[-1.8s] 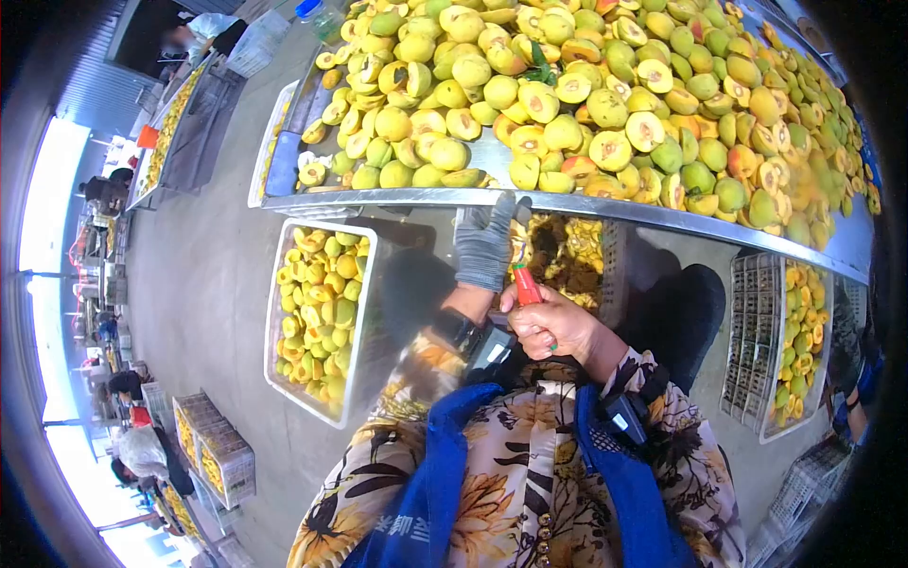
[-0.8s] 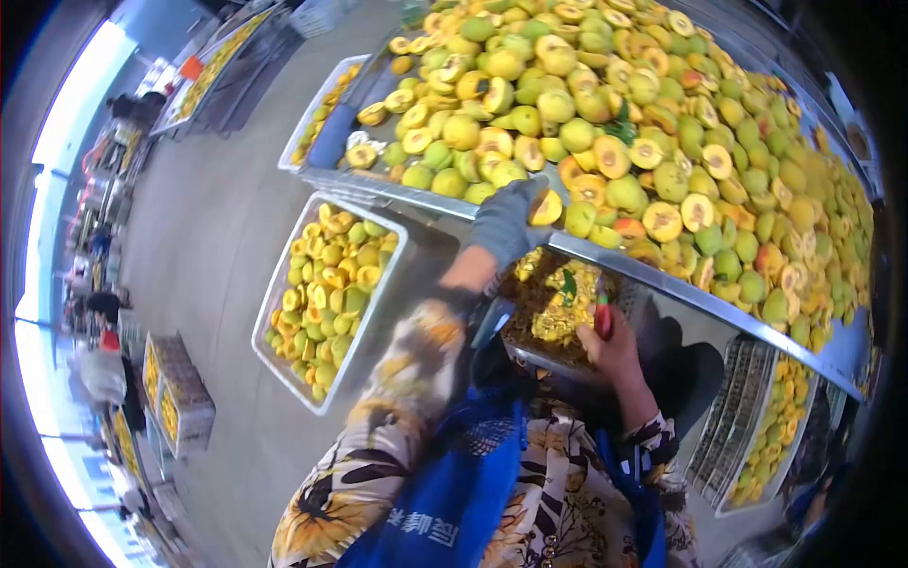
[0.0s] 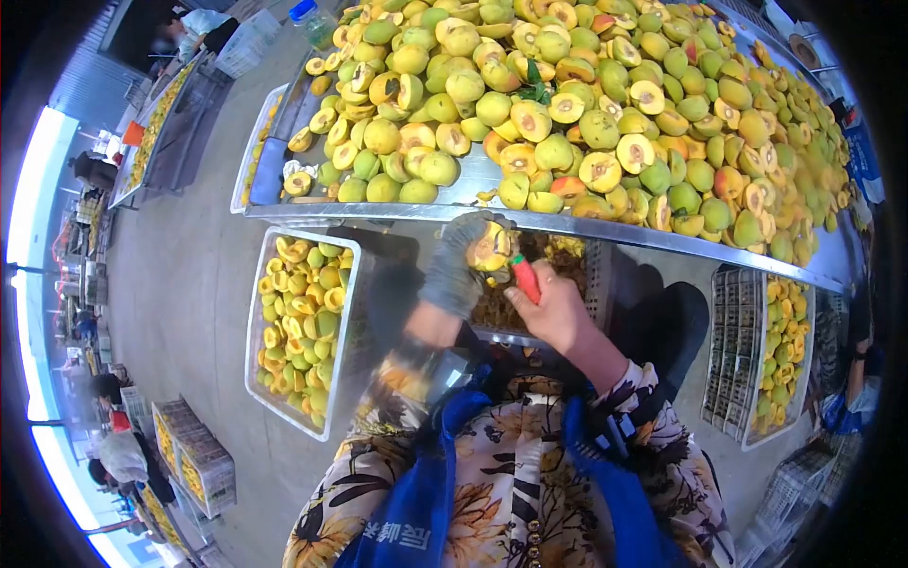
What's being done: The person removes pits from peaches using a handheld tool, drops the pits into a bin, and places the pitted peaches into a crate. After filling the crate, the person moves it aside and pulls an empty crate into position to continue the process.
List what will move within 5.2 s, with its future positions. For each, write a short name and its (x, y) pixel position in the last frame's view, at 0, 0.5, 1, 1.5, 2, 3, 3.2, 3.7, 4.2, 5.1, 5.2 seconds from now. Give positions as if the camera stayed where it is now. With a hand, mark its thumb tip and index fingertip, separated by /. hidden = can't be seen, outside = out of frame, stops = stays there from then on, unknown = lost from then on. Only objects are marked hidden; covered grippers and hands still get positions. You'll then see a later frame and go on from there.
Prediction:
red-handled pitting tool: (525, 277) (516, 295) (507, 300) (541, 290) (526, 300) (531, 277) (533, 282) (533, 294) (528, 281) (557, 274) (558, 276)
yellow peach half: (491, 247) (512, 253) (503, 265) (468, 252) hidden hidden hidden hidden hidden hidden hidden
yellow peach half: (438, 168) (438, 168) (438, 168) (438, 168) (438, 168) (509, 231) (525, 239) (537, 249) (507, 243) (519, 290) (517, 280)
left hand: (478, 217)/(489, 217) (509, 224)/(515, 223) (501, 233)/(509, 233) (446, 213)/(470, 220) (373, 210)/(355, 190) (488, 197)/(510, 196) (510, 208)/(524, 201) (527, 231)/(539, 219) (485, 208)/(502, 206) (511, 238)/(533, 240) (516, 235)/(541, 242)
right hand: (511, 292)/(527, 273) (509, 310)/(518, 296) (494, 331)/(491, 327) (531, 327)/(522, 318) (512, 320)/(520, 310) (518, 289)/(537, 279) (522, 294)/(539, 285) (524, 311)/(537, 295) (517, 292)/(528, 281) (565, 297)/(571, 285) (554, 295)/(554, 276)

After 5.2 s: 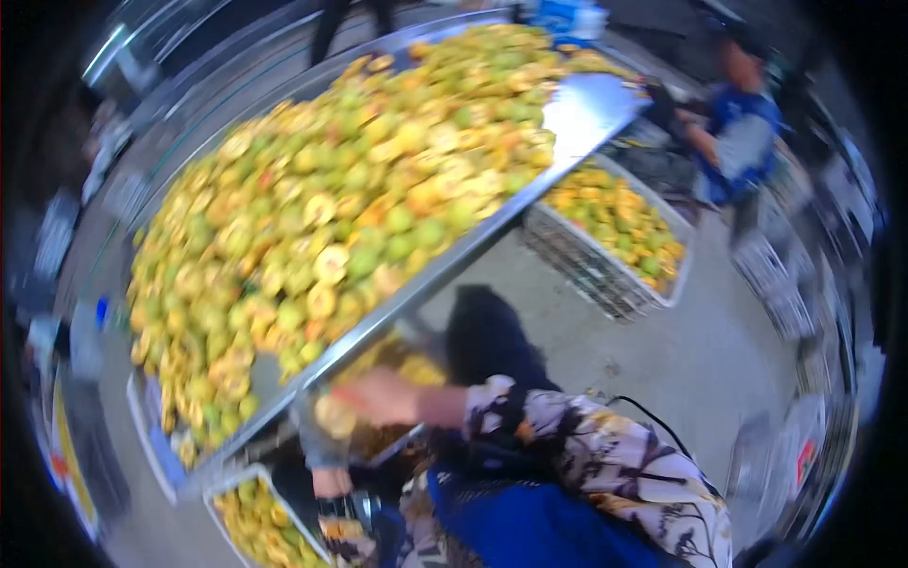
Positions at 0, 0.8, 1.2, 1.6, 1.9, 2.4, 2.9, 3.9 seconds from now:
red-handled pitting tool: (345, 393) (337, 417) (349, 418) (357, 428) (356, 427) (351, 432) (342, 438) (334, 448)
yellow peach half: (335, 415) (309, 414) (320, 406) (323, 416) (314, 420) (321, 419) (316, 422) (310, 426)
left hand: (297, 394)/(322, 382) (276, 411)/(285, 396) (294, 401)/(295, 388) (301, 398)/(313, 390) (300, 403)/(304, 394) (302, 395)/(308, 395) (294, 398)/(305, 394) (290, 405)/(304, 404)
right hand: (352, 407)/(345, 395) (330, 435)/(333, 410) (350, 435)/(353, 419) (362, 438)/(360, 428) (361, 439)/(359, 434) (362, 445)/(354, 440) (353, 458)/(345, 453) (349, 468)/(339, 466)

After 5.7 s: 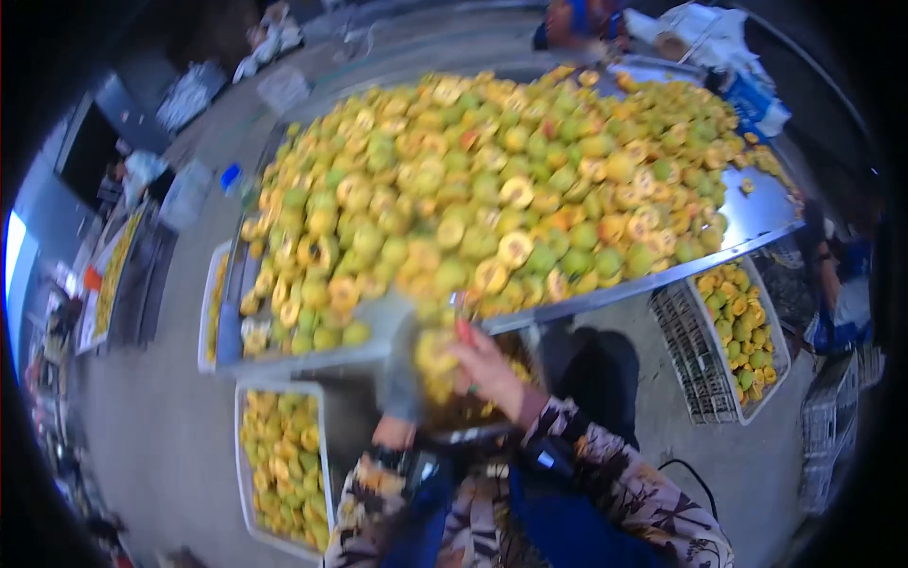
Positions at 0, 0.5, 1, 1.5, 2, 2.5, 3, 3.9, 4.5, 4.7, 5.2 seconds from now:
red-handled pitting tool: (464, 331) (450, 391) (459, 395) (458, 403) (453, 407) (445, 407) (439, 413) (492, 401) (484, 417) (488, 414) (489, 384)
yellow peach half: (436, 355) (420, 364) (440, 370) (442, 379) (441, 377) (436, 382) (433, 387) hidden hidden hidden hidden
yellow-green peach half: (355, 334) (355, 334) (355, 334) (355, 334) (355, 334) (355, 334) (355, 334) (355, 334) (369, 335) (374, 336) (392, 338)
left hand: (409, 340)/(424, 323) (386, 344)/(406, 339) (414, 351)/(422, 343) (429, 350)/(445, 350) (430, 354)/(427, 350) (428, 350)/(430, 341) (423, 352)/(417, 343) (305, 377)/(292, 374) (380, 335)/(362, 321) (364, 341)/(353, 317) (365, 318)/(385, 304)
right hand: (448, 343)/(442, 337) (438, 404)/(451, 384) (450, 408)/(461, 393) (454, 420)/(455, 408) (448, 425)/(446, 419) (442, 436)/(434, 430) (437, 442)/(428, 435) (487, 401)/(490, 400) (489, 422)/(488, 415) (495, 420)/(493, 413) (477, 397)/(485, 382)

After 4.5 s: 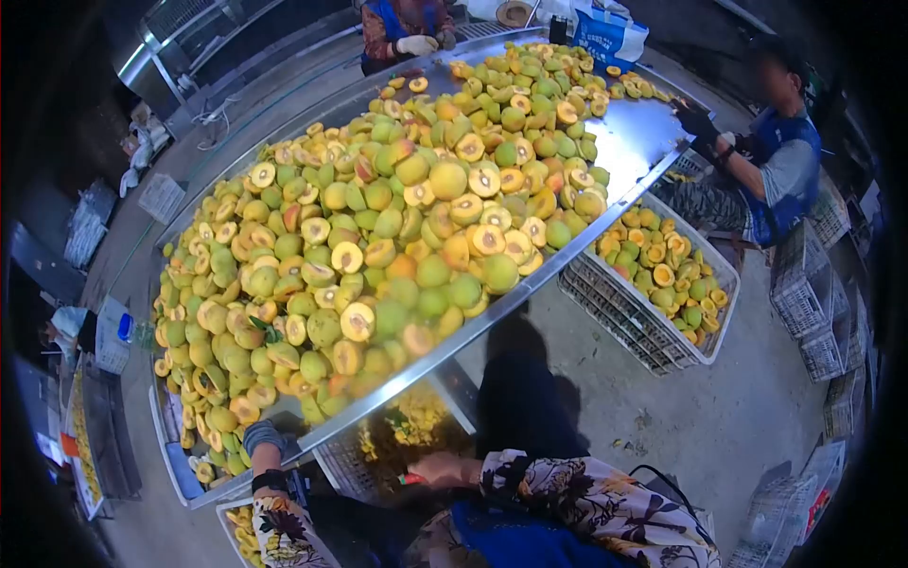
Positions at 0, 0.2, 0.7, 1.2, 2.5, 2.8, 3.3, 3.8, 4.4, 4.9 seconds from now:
red-handled pitting tool: (413, 479) (416, 475) (392, 456) (353, 462) (353, 489) (357, 491) (372, 496) (371, 495) (357, 506) (344, 512)
yellow-green peach half: (272, 448) (274, 449) (281, 450) (333, 476) (331, 472) (338, 469) (335, 486) (339, 480) (328, 498) (329, 492)
left hand: (288, 438)/(270, 429) (281, 446)/(263, 427) (249, 444)/(261, 423) (274, 468)/(313, 444) (299, 465)/(304, 454) (304, 463)/(304, 453) (299, 465)/(318, 461) (307, 468)/(305, 457) (299, 478)/(313, 472) (282, 474)/(308, 466)
right hand: (419, 482)/(417, 475) (424, 479)/(420, 472) (384, 473)/(389, 454) (339, 484)/(338, 458) (357, 502)/(348, 478) (363, 505)/(359, 486) (380, 509)/(373, 495) (376, 504)/(368, 497) (372, 527)/(362, 520) (358, 539)/(349, 533)

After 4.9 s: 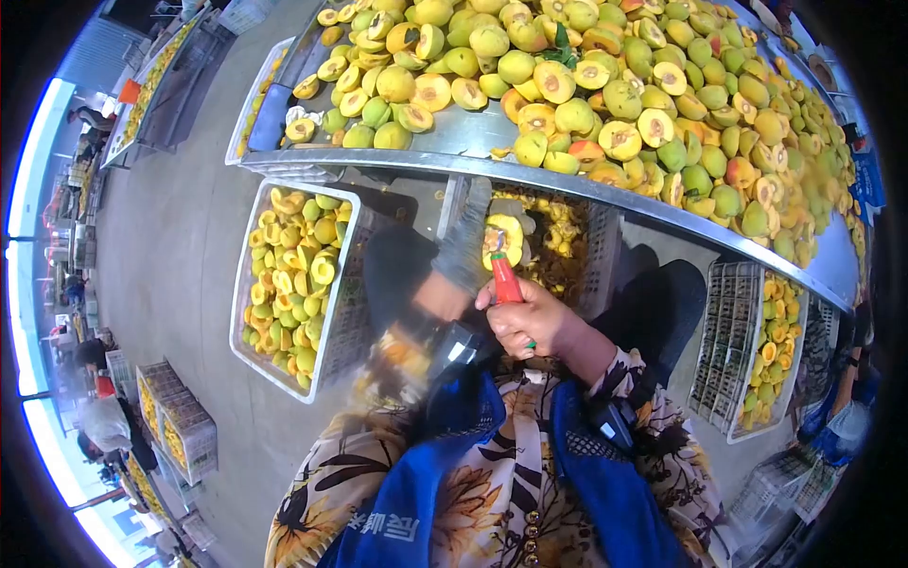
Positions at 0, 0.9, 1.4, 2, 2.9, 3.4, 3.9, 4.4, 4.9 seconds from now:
red-handled pitting tool: (505, 277) (468, 270) (529, 235) (528, 259) (516, 235) (513, 242) (508, 254) (503, 266) (496, 267)
yellow-green peach half: (502, 241) (448, 219) (398, 210) hidden hidden hidden hidden hidden hidden
yellow peach half: (414, 118) (414, 118) (414, 118) (416, 113) (479, 188) (506, 196) (490, 213) (493, 229) (487, 230)
left hand: (476, 179)/(508, 196) (407, 179)/(450, 190) (347, 182)/(391, 175) (414, 116)/(394, 114) (436, 148)/(478, 152) (490, 162)/(504, 163) (478, 165)/(503, 172) (502, 182)/(506, 189) (490, 188)/(478, 169)
right hand: (491, 318)/(483, 304) (462, 289)/(469, 283) (515, 271)/(503, 260) (521, 275)/(530, 251) (497, 248)/(515, 226) (509, 262)/(519, 247) (497, 279)/(496, 262) (500, 285)/(496, 275) (492, 298)/(485, 286)

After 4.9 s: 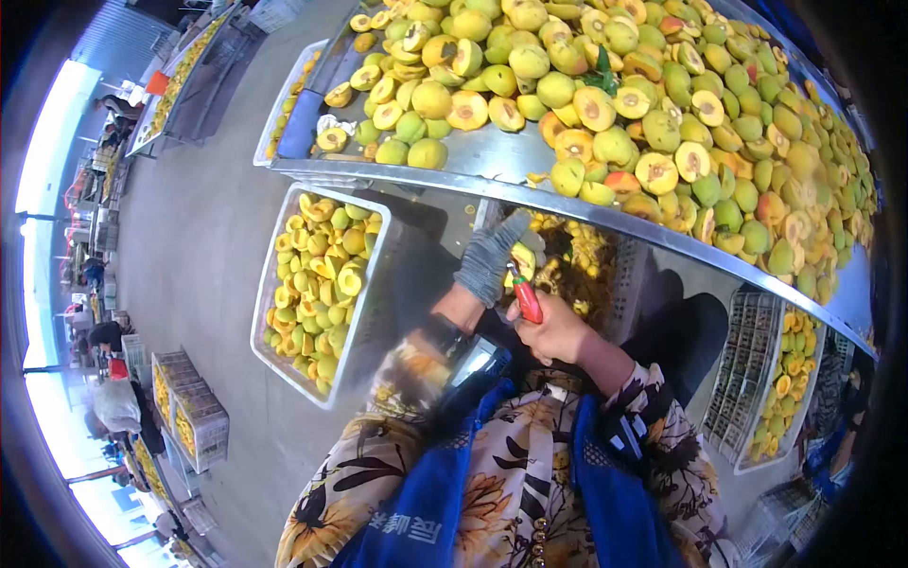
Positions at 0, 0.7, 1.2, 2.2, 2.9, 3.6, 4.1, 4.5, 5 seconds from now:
red-handled pitting tool: (526, 298) (524, 303) (521, 305) (552, 306) (550, 242) (583, 240) (561, 258) (544, 263) (509, 318)
yellow-green peach half: (427, 153) (427, 153) (427, 153) hidden (513, 245) (539, 256) (520, 255) (531, 283) (529, 256)
left hand: (527, 221)/(515, 198) (517, 211)/(526, 211) (520, 224)/(519, 233) (452, 159)/(433, 143) (483, 186)/(521, 205) (499, 198)/(548, 211) (496, 209)/(526, 209) (527, 240)/(531, 229) (527, 225)/(527, 216)
right hand: (521, 329)/(514, 317) (515, 331)/(510, 320) (508, 345)/(501, 334) (544, 322)/(549, 297) (516, 258)/(536, 217) (552, 252)/(556, 234) (542, 266)/(559, 237) (542, 276)/(552, 258) (499, 336)/(505, 316)

